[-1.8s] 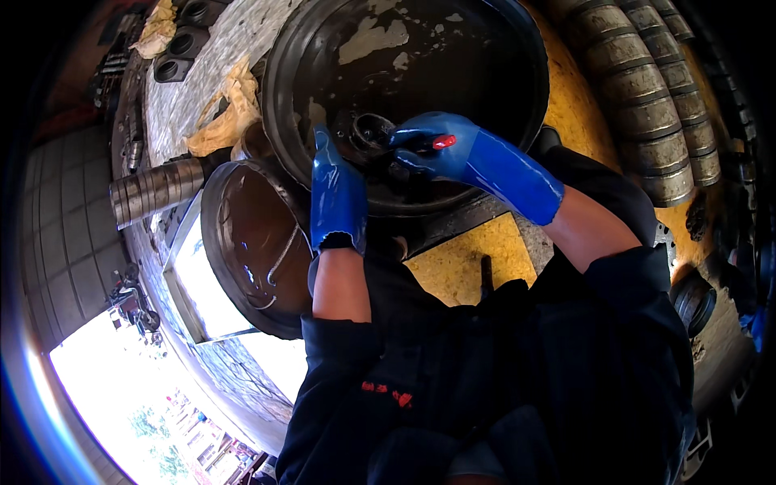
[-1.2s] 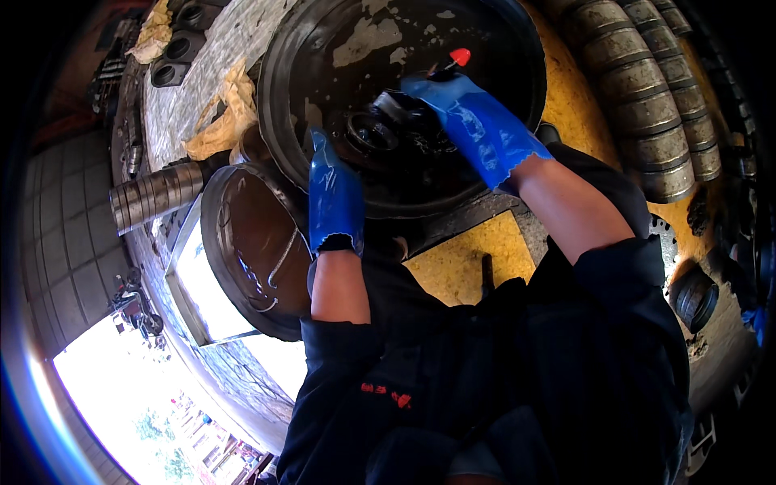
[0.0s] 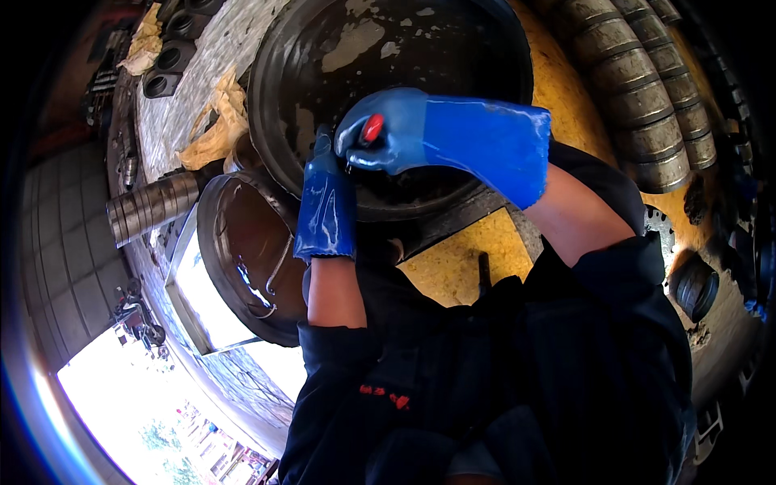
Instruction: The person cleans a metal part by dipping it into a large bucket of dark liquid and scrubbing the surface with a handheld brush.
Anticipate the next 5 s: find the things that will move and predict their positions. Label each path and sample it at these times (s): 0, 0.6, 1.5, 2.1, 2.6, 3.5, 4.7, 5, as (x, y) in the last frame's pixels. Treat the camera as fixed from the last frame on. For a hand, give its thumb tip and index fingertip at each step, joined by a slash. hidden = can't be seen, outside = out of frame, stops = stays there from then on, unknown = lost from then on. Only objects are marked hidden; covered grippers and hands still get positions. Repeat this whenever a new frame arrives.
brush with red-tipped handle: (367, 139) (437, 101) (430, 111) (438, 102) (444, 95) (426, 88) (495, 125) (484, 120)
square metal flange with round collar: (354, 155) (352, 133) (340, 137) (351, 141) (362, 146) (383, 148) (399, 156) (384, 150)
left hand: (327, 129)/(339, 126) (320, 136)/(320, 128) (341, 172)/(311, 149) (312, 151)/(314, 138) (311, 128)/(320, 121) (328, 133)/(344, 131) (402, 162)/(377, 131) (378, 169)/(369, 144)
right hand: (348, 156)/(344, 142) (431, 95)/(431, 98) (420, 105)/(428, 110) unknown

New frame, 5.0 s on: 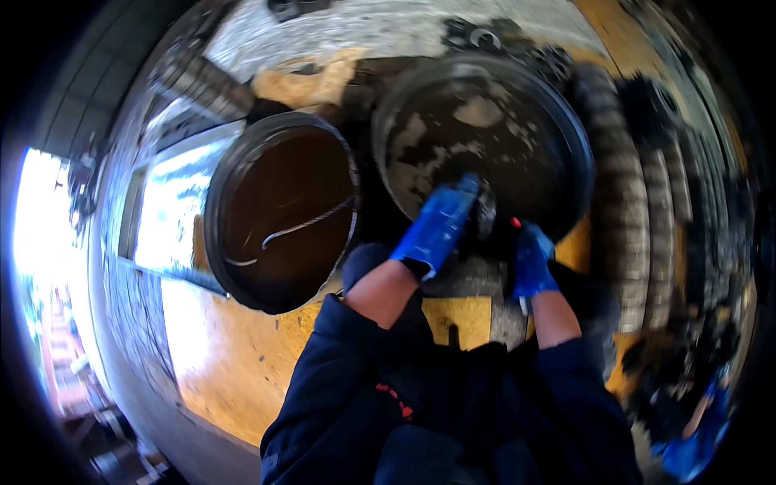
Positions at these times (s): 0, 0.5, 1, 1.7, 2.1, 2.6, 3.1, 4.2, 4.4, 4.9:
brush with red-tipped handle: (524, 233) (505, 237) (500, 235) stops
square metal flange with round collar: (481, 209) (460, 219) (446, 214) (442, 210) (451, 211) (461, 214) (458, 214) (469, 217) stops
left hand: (468, 217)/(474, 198) (442, 194)/(439, 189) (420, 192)/(420, 168) (413, 161)/(424, 165) (434, 179)/(433, 176) (441, 176)/(443, 187) (443, 176)/(443, 180) (467, 199)/(465, 186) (466, 195)/(466, 188) (462, 181)/(471, 188)
right hand: (510, 230)/(515, 226) (503, 241)/(505, 240) (500, 242)/(501, 235) stops

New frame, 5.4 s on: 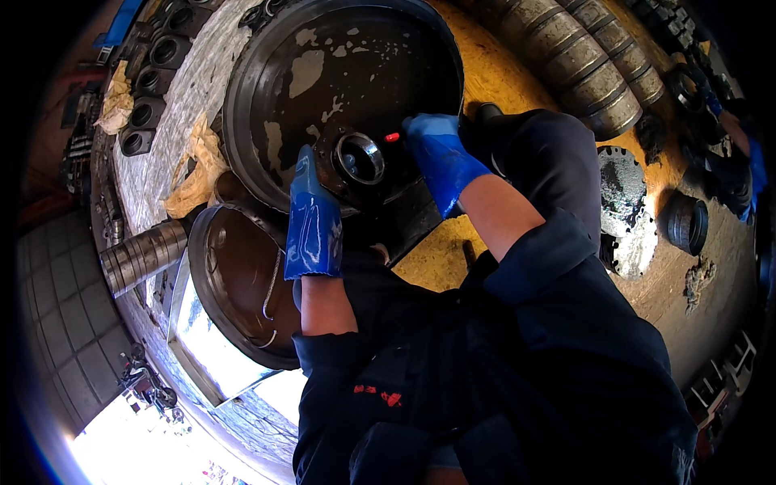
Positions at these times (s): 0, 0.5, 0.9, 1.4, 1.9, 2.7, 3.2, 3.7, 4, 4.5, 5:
brush with red-tipped handle: (409, 133) (419, 131) (403, 128) (374, 145) (374, 143) (385, 138) (386, 154) (377, 135) (384, 108) (373, 84) (377, 76)
square metal flange with round collar: (354, 161) (366, 157) (369, 163) (279, 114) outside hidden hidden hidden hidden hidden hidden
left hand: (305, 150)/(329, 139) (321, 147)/(334, 147) (323, 149)/(343, 150) (219, 125)/(245, 111) (277, 54)/(291, 63) (326, 125)/(318, 124) (305, 126)/(301, 122) (341, 146)/(340, 143) (364, 145)/(358, 135) (348, 162)/(340, 149) (357, 166)/(347, 162)
right hand: (412, 143)/(413, 133) (408, 138)/(410, 131) (407, 134)/(408, 129) (403, 154)/(399, 149) (393, 157)/(389, 150) (412, 148)/(407, 143) (406, 160)/(402, 157) (404, 144)/(399, 140) (401, 120)/(400, 118) (379, 92)/(385, 90) (382, 90)/(390, 88)

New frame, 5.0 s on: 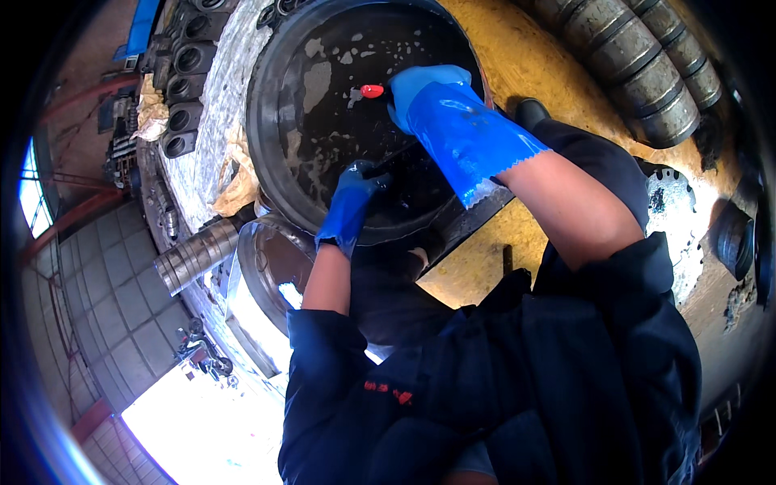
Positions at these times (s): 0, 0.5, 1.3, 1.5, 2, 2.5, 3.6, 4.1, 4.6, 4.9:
brush with red-tipped handle: (392, 93) (406, 103) (396, 152) (403, 146) (395, 148) (378, 119) (371, 122) (402, 162) (408, 153) (393, 153)
greasy black metal flange: hidden (397, 170) (360, 155) (366, 158) (370, 154) (366, 158) (364, 165) (373, 162) (368, 162) (371, 171)
left hand: (389, 177)/(380, 171) (405, 165)/(400, 163) (345, 158)/(353, 165) (347, 151)/(357, 159) (348, 154)/(350, 154) (346, 175)/(339, 153) (339, 188)/(326, 163) (347, 175)/(332, 162) (337, 164)/(345, 163) (347, 153)/(355, 157)
right hand: (398, 110)/(409, 103) (417, 119)/(422, 112) (385, 166)/(377, 151) (385, 150)/(395, 146) (391, 152)/(401, 146) (373, 108)/(380, 107) (376, 111)/(386, 125) (392, 166)/(406, 160) (397, 154)/(407, 153) (392, 151)/(376, 147)

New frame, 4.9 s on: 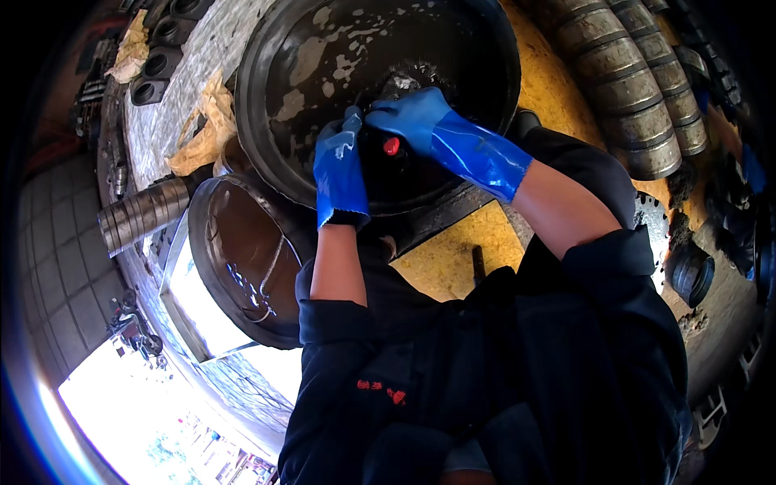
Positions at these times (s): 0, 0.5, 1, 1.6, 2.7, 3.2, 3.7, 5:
brush with red-tipped handle: (398, 127) (413, 129) (411, 125) (400, 125) (401, 138) (409, 119) (393, 121) (404, 142)
greasy black metal flange: (373, 139) (380, 130) (385, 122) (370, 133) (376, 147) (384, 136) (371, 156) (368, 162)
left hand: (356, 112)/(357, 122) (364, 115)/(359, 121) (370, 113)/(365, 117) (353, 114)/(350, 104) (385, 162)/(366, 153) (390, 151)/(375, 135) (362, 130)/(361, 127) (369, 128)/(357, 130)
right hand: (398, 124)/(380, 117) (399, 127)/(411, 120) (407, 136)/(409, 125) (388, 123)/(392, 118) (402, 157)/(407, 153) (405, 139)/(413, 134) (388, 127)/(395, 117) (403, 135)/(410, 138)

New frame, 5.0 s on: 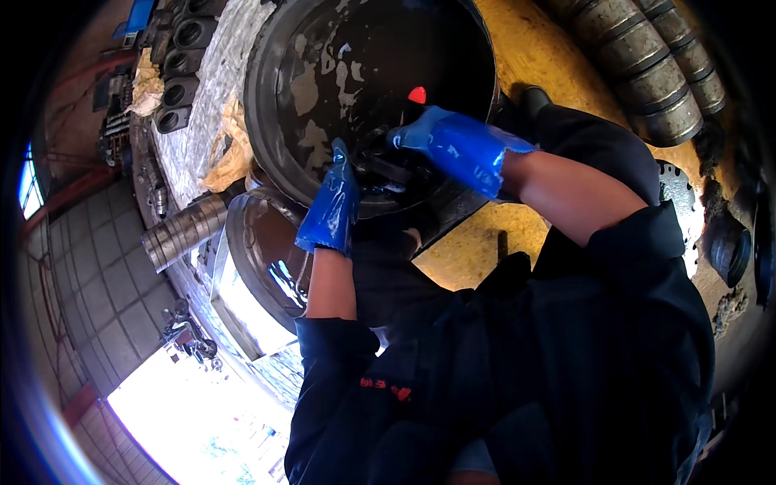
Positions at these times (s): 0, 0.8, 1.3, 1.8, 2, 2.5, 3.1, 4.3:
brush with red-tipped handle: (398, 142) (390, 137) (382, 113) (393, 120) (414, 97) (370, 110) (395, 79) (408, 105)
greasy black metal flange: (373, 164) (383, 159) (362, 158) (364, 144) (366, 138) (356, 152) (361, 136) (361, 138)
left hand: (367, 132)/(360, 135) (399, 171)/(381, 170) (336, 140)/(341, 142) (359, 141)/(348, 143) (351, 139)/(348, 141) (341, 157)/(332, 132) (348, 146)/(345, 132) (355, 135)/(351, 135)
right hand: (392, 136)/(405, 136) (410, 143)/(416, 137) (384, 122)/(388, 112) (380, 131)/(399, 119) (399, 114)/(419, 104) (360, 112)/(367, 109) (384, 80)/(395, 79) (399, 114)/(415, 106)

